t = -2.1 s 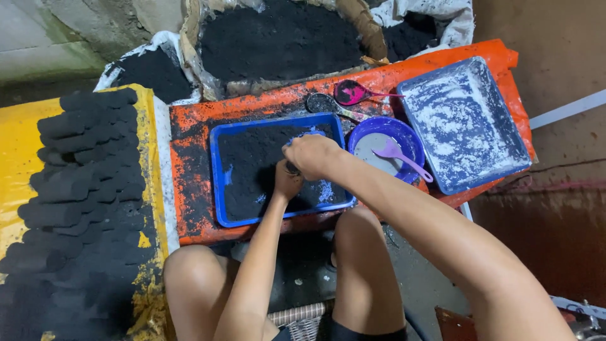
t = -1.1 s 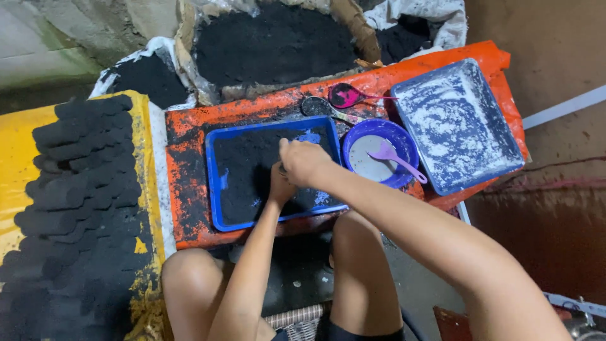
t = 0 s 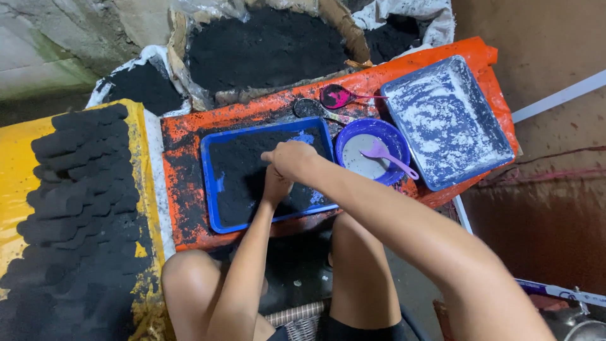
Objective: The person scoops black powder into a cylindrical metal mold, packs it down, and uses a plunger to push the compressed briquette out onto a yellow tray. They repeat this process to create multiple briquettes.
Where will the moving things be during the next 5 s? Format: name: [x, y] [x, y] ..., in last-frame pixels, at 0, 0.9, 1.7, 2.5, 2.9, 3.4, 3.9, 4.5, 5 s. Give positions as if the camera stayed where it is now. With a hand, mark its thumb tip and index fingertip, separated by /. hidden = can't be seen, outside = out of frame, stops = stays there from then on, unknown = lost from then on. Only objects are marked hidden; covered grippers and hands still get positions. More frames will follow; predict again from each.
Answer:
left hand: [294, 165]/[294, 180] [294, 170]/[289, 183] [293, 168]/[290, 179] [295, 169]/[289, 182] [294, 167]/[291, 179] [293, 169]/[286, 184] [292, 168]/[283, 185] [291, 169]/[284, 180] [294, 172]/[286, 186]
right hand: [288, 165]/[273, 154] [291, 159]/[273, 155] [284, 160]/[282, 159] [283, 162]/[277, 152] [289, 163]/[274, 164] [288, 163]/[266, 161] [281, 167]/[278, 147] [284, 164]/[280, 164] [284, 170]/[286, 168]

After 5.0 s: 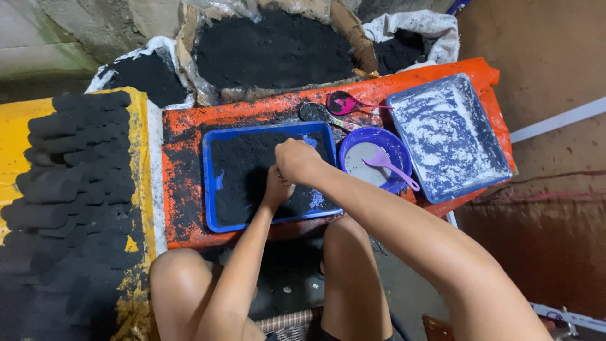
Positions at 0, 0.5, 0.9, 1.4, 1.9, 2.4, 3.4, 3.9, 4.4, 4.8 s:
right hand: [287, 171]/[290, 170] [291, 164]/[290, 165] [284, 166]/[281, 167] [287, 174]/[282, 162] [285, 164]/[280, 161] [284, 166]/[281, 166] [288, 166]/[289, 159] [288, 162]/[285, 163] stops

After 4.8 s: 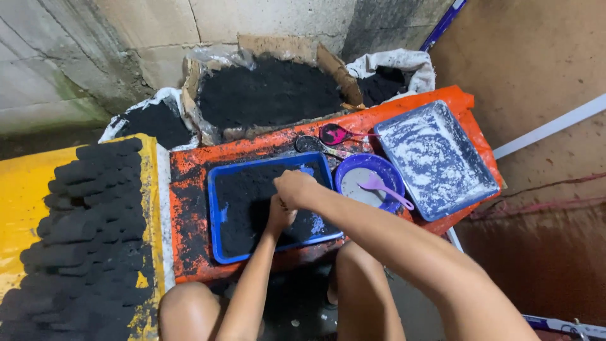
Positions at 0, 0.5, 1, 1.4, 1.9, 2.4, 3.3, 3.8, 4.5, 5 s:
cylindrical metal mold: [287, 206] [290, 202] [292, 199] [281, 191] [276, 191] [277, 191] [279, 190] [288, 193] stops
black plunger rod: hidden hidden [299, 194] [316, 189] [311, 189] [311, 190] [313, 190] [316, 193] stops
left hand: [295, 203]/[287, 213] [295, 206]/[289, 212] [299, 205]/[301, 197] [288, 183]/[292, 184] [284, 182]/[287, 188] [287, 182]/[289, 187] [287, 181]/[290, 189] [293, 184]/[297, 193] [299, 186]/[303, 192] [298, 185]/[302, 190]
right hand: [289, 197]/[287, 194] [278, 197]/[283, 194] [304, 203]/[308, 193] [321, 197]/[319, 182] [316, 193]/[318, 187] [314, 191]/[320, 190] [316, 193]/[321, 189] [312, 197]/[317, 192] [313, 200]/[320, 199] [315, 195]/[318, 188]

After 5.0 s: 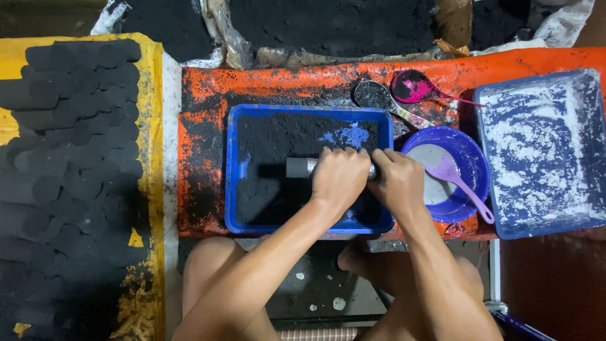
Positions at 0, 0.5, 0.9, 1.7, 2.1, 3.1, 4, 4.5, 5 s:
cylindrical metal mold: [341, 170] [342, 165] [362, 150] [352, 155] [352, 155] [360, 151] [348, 158] [341, 176] [340, 189]
black plunger rod: [378, 171] [377, 166] [403, 153] [392, 155] [392, 155] [401, 153] [383, 159] [372, 181] [366, 203]
black cylindrical briquette: [297, 168] [293, 164] [316, 146] [308, 154] [307, 154] [305, 151] [294, 156] [299, 185] outside
left hand: [351, 160]/[354, 167] [345, 173]/[352, 153] [307, 148]/[302, 129] [314, 164]/[314, 143] [314, 163]/[313, 143] [315, 163]/[318, 137] [305, 164]/[306, 144] [317, 199]/[308, 175] outside/[193, 317]
right hand: [368, 173]/[376, 167] [372, 168]/[373, 161] [396, 150]/[397, 150] [390, 154]/[390, 151] [389, 155]/[388, 151] [394, 150]/[394, 149] [383, 167]/[381, 157] [379, 195]/[375, 166] [375, 215]/[369, 190]

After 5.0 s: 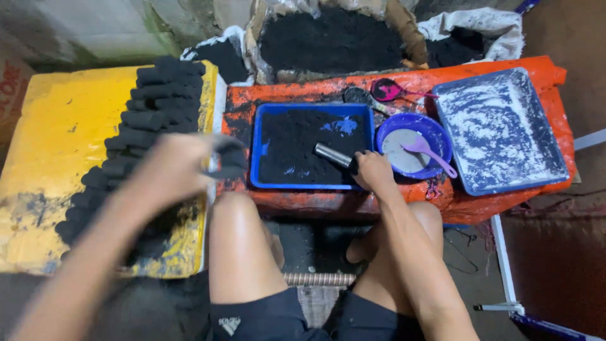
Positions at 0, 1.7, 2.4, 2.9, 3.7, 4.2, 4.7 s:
cylindrical metal mold: [333, 155] [330, 156] [331, 145] [323, 127] [295, 119] [297, 120] [304, 128]
black plunger rod: [353, 166] [351, 166] [354, 151] [358, 134] [343, 123] [340, 118] [347, 115]
black cylindrical briquette: [230, 159] [52, 225] hidden hidden hidden hidden hidden
left hand: [230, 175]/[238, 143] [70, 226]/[39, 225] [62, 179]/[49, 176] [313, 124]/[300, 126] [289, 105]/[278, 118] [292, 104]/[280, 122] [289, 111]/[294, 124]
right hand: [360, 173]/[356, 156] [349, 175]/[353, 163] [351, 158]/[357, 150] [348, 127]/[366, 124] [362, 114]/[364, 120] [357, 108]/[356, 117] [364, 102]/[364, 112]

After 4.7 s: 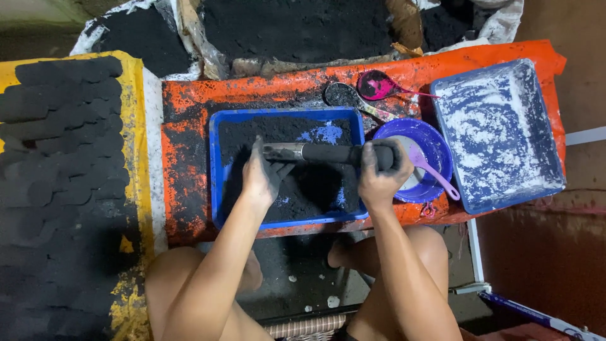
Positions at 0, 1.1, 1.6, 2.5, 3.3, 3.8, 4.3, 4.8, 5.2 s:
cylindrical metal mold: [280, 152] [284, 173] [278, 162] [288, 173] [289, 161] [288, 174] [284, 184] [274, 186] [279, 175]
black plunger rod: [345, 154] [354, 153] [347, 146] [354, 152] [367, 144] [328, 132] [322, 146] stops
left hand: [258, 134]/[265, 142] [301, 176]/[305, 159] [286, 164]/[293, 145] [304, 177]/[307, 161] [307, 176]/[298, 168] [311, 171]/[298, 172] [293, 203]/[289, 195] [283, 206]/[275, 201] [270, 176]/[277, 170]
right hand: [370, 139]/[368, 149] [382, 129]/[381, 134] [384, 123]/[380, 134] [378, 128]/[379, 133] [415, 115]/[407, 128] [344, 127]/[351, 127] [310, 193]/[299, 179] [317, 197]/[293, 188] [307, 192]/[299, 181]

